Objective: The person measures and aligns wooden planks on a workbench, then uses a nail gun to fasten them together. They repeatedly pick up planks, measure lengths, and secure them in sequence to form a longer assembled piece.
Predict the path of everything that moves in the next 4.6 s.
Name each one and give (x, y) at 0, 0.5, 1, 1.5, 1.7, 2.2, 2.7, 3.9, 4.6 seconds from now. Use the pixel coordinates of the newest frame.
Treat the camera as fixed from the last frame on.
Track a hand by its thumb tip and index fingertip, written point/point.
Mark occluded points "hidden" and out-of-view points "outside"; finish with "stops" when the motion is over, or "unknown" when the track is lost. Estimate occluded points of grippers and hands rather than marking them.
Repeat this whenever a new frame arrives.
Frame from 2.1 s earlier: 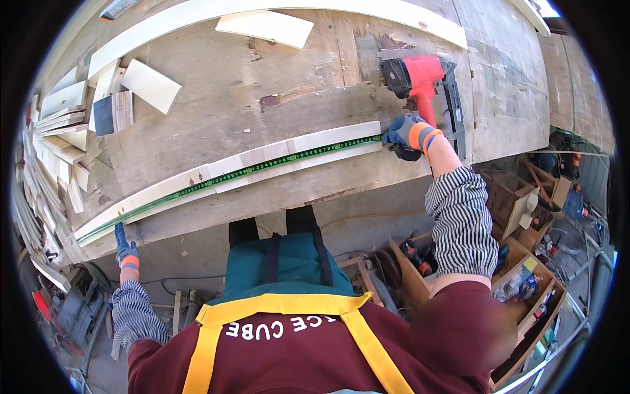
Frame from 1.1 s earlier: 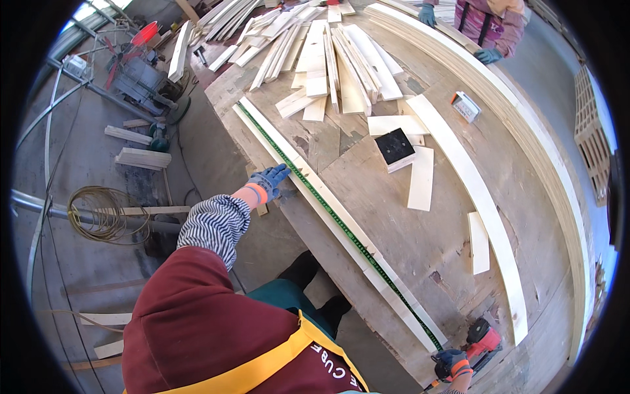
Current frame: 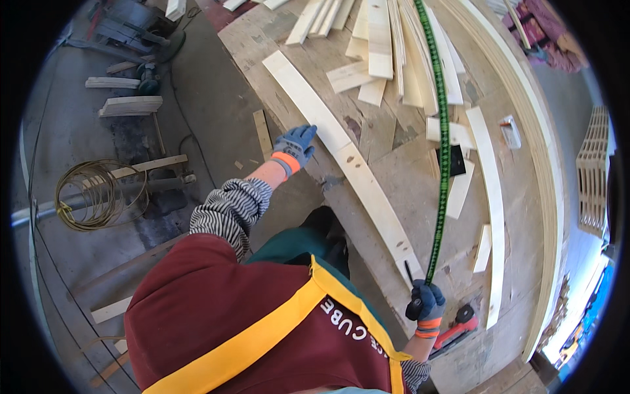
tape measure with green blade: (414, 308) (397, 301) (383, 222) (364, 180) (350, 171) (340, 146) (348, 153) (346, 161) (352, 177)
medium-length pale wooden plank: (306, 100) (300, 94) (271, 55) (254, 17) stops
medium-length wooden plank with darker band: hidden hidden hidden hidden hidden hidden outside outside (260, 33)
medium-length wooden plank with a dark knot: (305, 20) (305, 20) (305, 20) (305, 20) (311, 8) (320, 6) (345, 13) stops
left hand: (310, 148)/(313, 127) (323, 128)/(337, 122) (297, 98)/(301, 99) (293, 46)/(298, 37) (314, 46)/(307, 29) (318, 40)/(320, 31) (333, 35)/(341, 30) (297, 50)/(282, 42) (274, 68)/(266, 69)
right hand: (425, 288)/(418, 284) (407, 283)/(401, 279) (399, 194)/(390, 196) (376, 152)/(369, 155) (352, 154)/(352, 149) (340, 134)/(340, 126) (351, 138)/(353, 132) (359, 139)/(354, 140) (363, 154)/(360, 152)

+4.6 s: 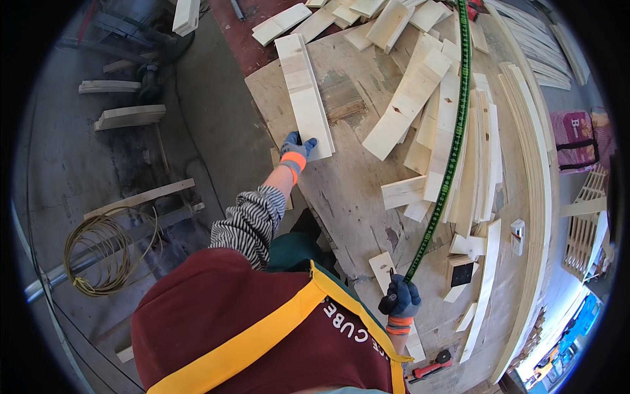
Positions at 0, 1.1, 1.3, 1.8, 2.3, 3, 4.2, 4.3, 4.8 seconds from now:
tape measure with green blade: (388, 303) (388, 277) (383, 264) (385, 249) (387, 253) (375, 270) (349, 342) (348, 339) (359, 319)
medium-length wooden plank with darker band: (303, 97) (351, 105) stops
small stack of short wooden boards: (390, 25) (390, 25) (390, 25) (426, 43) (414, 52) stops
short pale wooden board: hidden outside outside outside outside (365, 4) (360, 225) (360, 225) (362, 230)
short pale wooden board: hidden hidden hidden hidden hidden (367, 5) (333, 178) (342, 170) (397, 125)
left hand: (313, 141)/(303, 136) (339, 64)/(327, 51) (371, 45)/(369, 30) (427, 62)/(430, 50) (410, 23)/(404, 3) (362, 20)/(340, 4) (309, 199)/(310, 166) (315, 185)/(320, 154) (346, 232)/(367, 207)
right hand: (400, 285)/(397, 279) (403, 256)/(400, 251) (399, 244)/(395, 239) (401, 231)/(396, 227) (402, 237)/(396, 233) (395, 252)/(389, 246) (365, 333)/(367, 327) (364, 329)/(366, 324) (371, 308)/(371, 303)

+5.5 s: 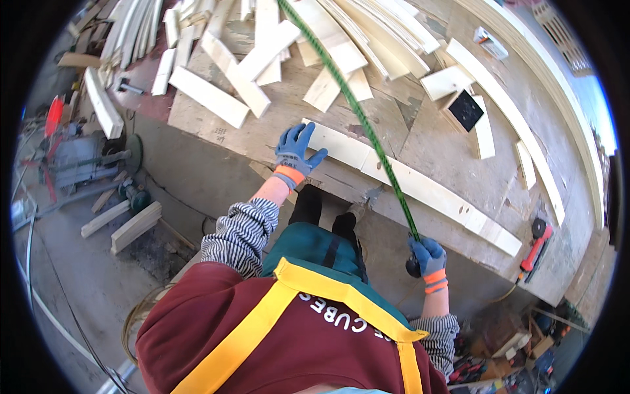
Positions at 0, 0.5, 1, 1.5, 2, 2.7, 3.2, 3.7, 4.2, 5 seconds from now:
tape measure with green blade: (414, 266) (481, 307) (512, 279) (515, 268) (513, 266) (516, 263) (520, 270) (521, 269) (519, 268) (493, 264)
left hand: (320, 152)/(311, 126) (312, 154)/(320, 153) (385, 178)/(391, 180) (386, 167)/(392, 169) (423, 187)/(408, 171) (425, 197)/(426, 177) (420, 193)/(421, 175) (417, 191)/(418, 173) (417, 192)/(418, 175) (436, 200)/(431, 181)
right hand: (413, 245)/(412, 246) (475, 290)/(475, 291) (507, 265)/(505, 267) (508, 257)/(506, 256) (503, 259)/(503, 256) (502, 251)/(501, 252) (511, 257)/(511, 258) (512, 257)/(512, 257) (511, 260)/(511, 259) (481, 248)/(477, 243)

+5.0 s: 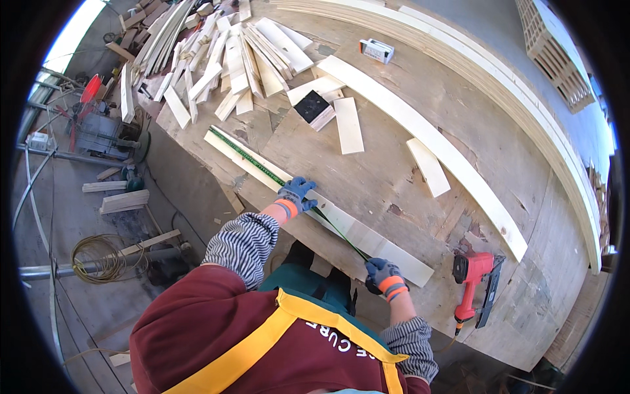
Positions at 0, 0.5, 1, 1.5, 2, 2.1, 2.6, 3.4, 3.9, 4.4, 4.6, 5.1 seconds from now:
tape measure with green blade: (374, 284) (368, 271) (333, 264) (259, 214) (258, 144) (264, 124) (275, 101) stops
medium-length pale wooden plank: (177, 106) (177, 106) (177, 106) (177, 106) (177, 106) (177, 106) (177, 106) (177, 106) (172, 100) (195, 148) (204, 140) (200, 150)
short pale wooden board: (231, 148) (231, 148) (231, 148) (231, 148) (231, 148) (231, 148) (232, 147) (240, 152) (247, 136) (289, 137) (256, 156) (226, 154)
short pale wooden board: (205, 81) (205, 81) (205, 81) (205, 81) (205, 81) (205, 81) (207, 79) (175, 120) (178, 115) (182, 150) (188, 138) (194, 141)
left hand: (313, 203)/(311, 184) (261, 181)/(250, 166) (247, 136)/(238, 126) (195, 141)/(205, 136) (196, 140)/(198, 136) (191, 133)/(190, 129) (212, 92)/(208, 78) (190, 122)/(185, 129) (193, 124)/(184, 127) (179, 157)/(186, 143) (185, 145)/(193, 130) (182, 145)/(180, 138)
right hand: (369, 266)/(370, 263) (363, 255)/(360, 255) (342, 240)/(340, 238) (253, 208)/(261, 198) (251, 133)/(266, 129) (258, 115)/(274, 108) (228, 141)/(237, 124) (232, 160)/(241, 134) (238, 153)/(248, 125) (265, 159)/(287, 134) (246, 170)/(257, 141) (225, 161)/(228, 138)

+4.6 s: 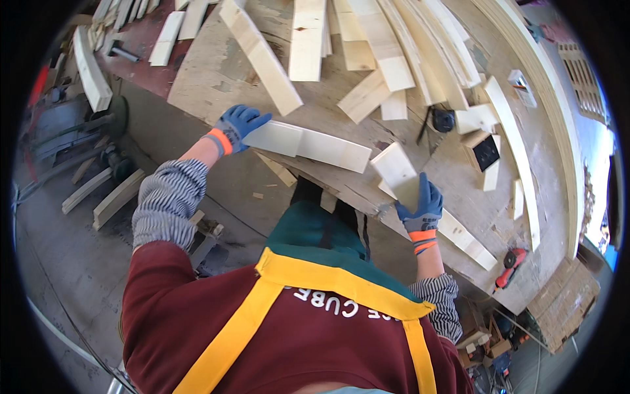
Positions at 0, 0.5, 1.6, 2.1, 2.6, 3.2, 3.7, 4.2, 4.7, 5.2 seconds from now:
medium-length pale wooden plank: (317, 147) (291, 152) hidden hidden hidden hidden hidden (218, 17) (225, 23) (225, 23)
short pale wooden board: (398, 174) (327, 152) (324, 150) (337, 153) (336, 147) (325, 135) (317, 118) outside (275, 3) outside
short pale wooden board: (273, 137) (265, 131) (250, 127) (262, 132) (265, 127) (260, 124) (241, 127) (200, 58) (176, 49) (189, 40)
left hand: (252, 140)/(268, 116) (233, 133)/(222, 120) (220, 129)/(217, 124) (228, 132)/(224, 125) (247, 130)/(238, 122) (271, 121)/(275, 107) (246, 139)/(245, 113) (219, 72)/(208, 70) (195, 52)/(189, 56) (204, 47)/(202, 47)
right hand: (400, 202)/(423, 173) (349, 174)/(349, 141) (349, 171)/(360, 161) (352, 172)/(361, 161) (353, 166)/(372, 147) (340, 162)/(346, 126) (337, 138)/(336, 92) (279, 10)/outside (254, 51)/(271, 37) (277, 14)/(295, 8)

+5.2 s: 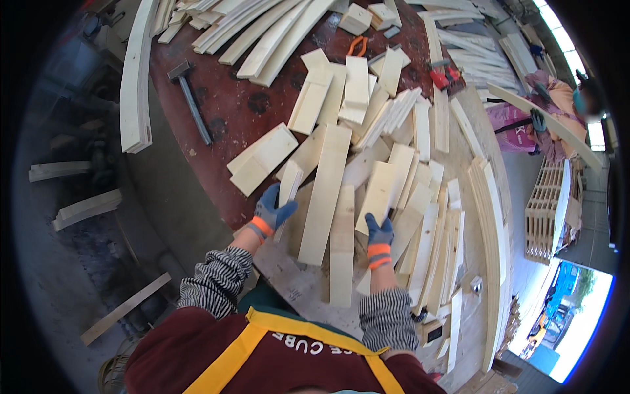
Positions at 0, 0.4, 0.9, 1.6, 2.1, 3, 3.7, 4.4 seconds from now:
short pale wooden board: (377, 197) (364, 77) (362, 79) (358, 73) (366, 165) (433, 382) (428, 392) hidden
short pale wooden board: (288, 187) (291, 195) (291, 194) (293, 192) (291, 180) (431, 371) (425, 383) (360, 334)
bundle of short wooden boards: (355, 87) (360, 93) (365, 85) (360, 78) (367, 174) (431, 391) outside (365, 339)
left hand: (295, 203)/(286, 189) (296, 212)/(286, 193) (299, 212)/(284, 193) (305, 211)/(288, 191) (304, 194)/(286, 181) (432, 384)/(442, 366) outside/(435, 370) (365, 341)/(364, 324)
right hand: (367, 212)/(378, 206) (360, 91)/(381, 90) (349, 95)/(379, 92) (347, 102)/(360, 80) (376, 199)/(370, 178) (395, 389)/(427, 367) (394, 390)/(414, 393) (344, 363)/(360, 333)

